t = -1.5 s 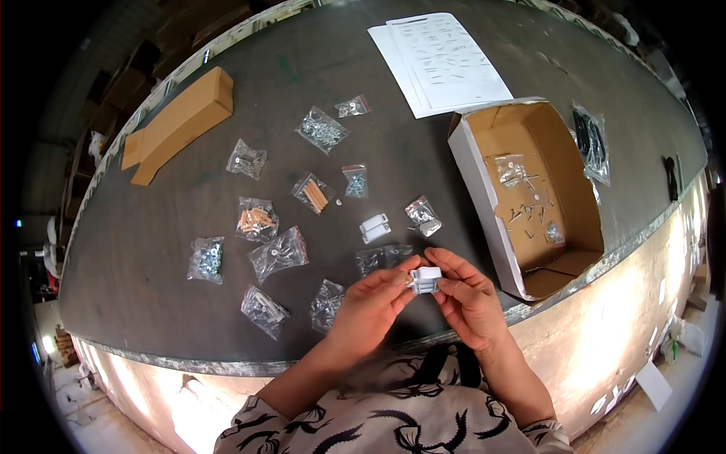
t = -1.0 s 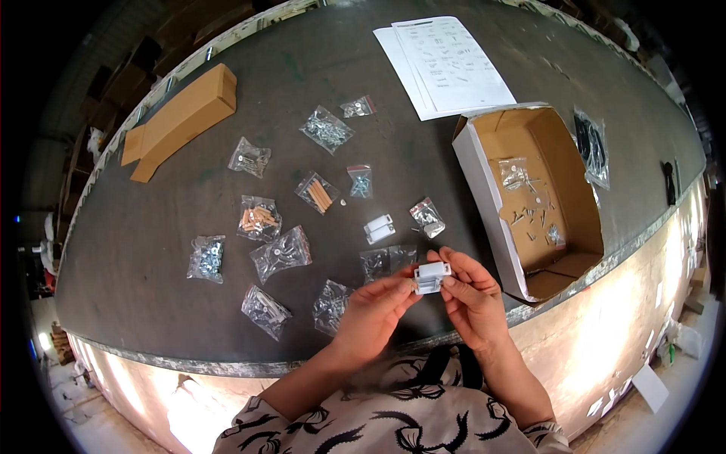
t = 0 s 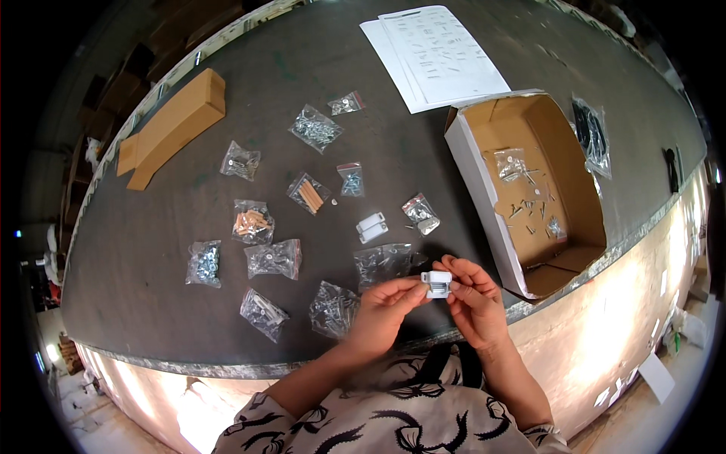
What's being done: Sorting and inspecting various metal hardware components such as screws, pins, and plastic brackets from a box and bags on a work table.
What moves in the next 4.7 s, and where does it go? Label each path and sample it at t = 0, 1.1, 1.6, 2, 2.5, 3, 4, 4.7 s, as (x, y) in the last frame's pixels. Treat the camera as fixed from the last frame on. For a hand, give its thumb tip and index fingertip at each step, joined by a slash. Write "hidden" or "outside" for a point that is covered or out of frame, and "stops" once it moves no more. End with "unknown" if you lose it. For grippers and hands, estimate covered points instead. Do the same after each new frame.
small metal screw: hidden hidden hidden (359, 254) (340, 248) (331, 242) hidden hidden
left hand: (418, 290)/(429, 283) (425, 315)/(432, 306) (439, 319)/(442, 313) (355, 265)/(364, 262) (329, 254)/(340, 246) (323, 249)/(332, 245) (334, 246)/(346, 242) (340, 244)/(351, 238)
right hand: (455, 287)/(455, 261) (440, 303)/(442, 293) (443, 298)/(442, 291) (414, 258)/(409, 251) (378, 238)/(370, 235) (378, 243)/(373, 238) (397, 234)/(393, 223) (386, 219)/(389, 217)

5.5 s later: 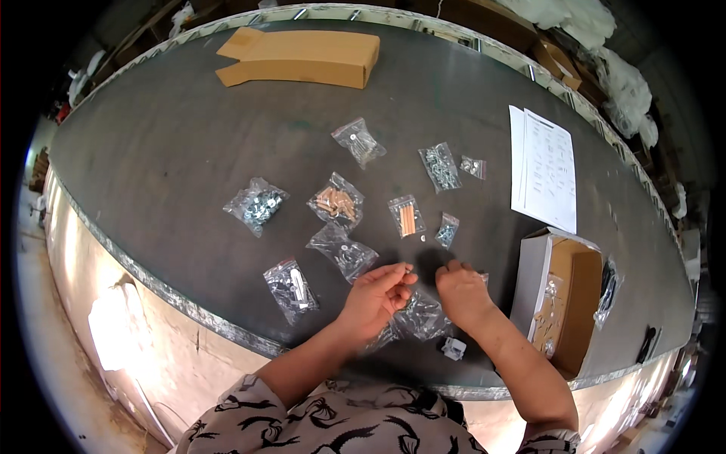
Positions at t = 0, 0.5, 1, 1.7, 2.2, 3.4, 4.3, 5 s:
small metal screw: (410, 269) (408, 269) (408, 269) (446, 320) (452, 333) (463, 334) stops
small metal screw: hidden hidden hidden (444, 330) (459, 337) (465, 338) stops
left hand: (399, 268)/(409, 269) (397, 269)/(407, 270) (399, 271)/(408, 271) (440, 314)/(445, 322) (445, 331)/(449, 333) (456, 332)/(460, 337) (461, 332)/(467, 344) (460, 337)/(467, 343)
right hand: (449, 291)/(446, 282) (437, 296)/(439, 286) (452, 282)/(455, 274) (453, 338)/(454, 329) (462, 343)/(469, 338) (467, 343)/(470, 335) (473, 341)/(469, 332) (473, 343)/(470, 331)

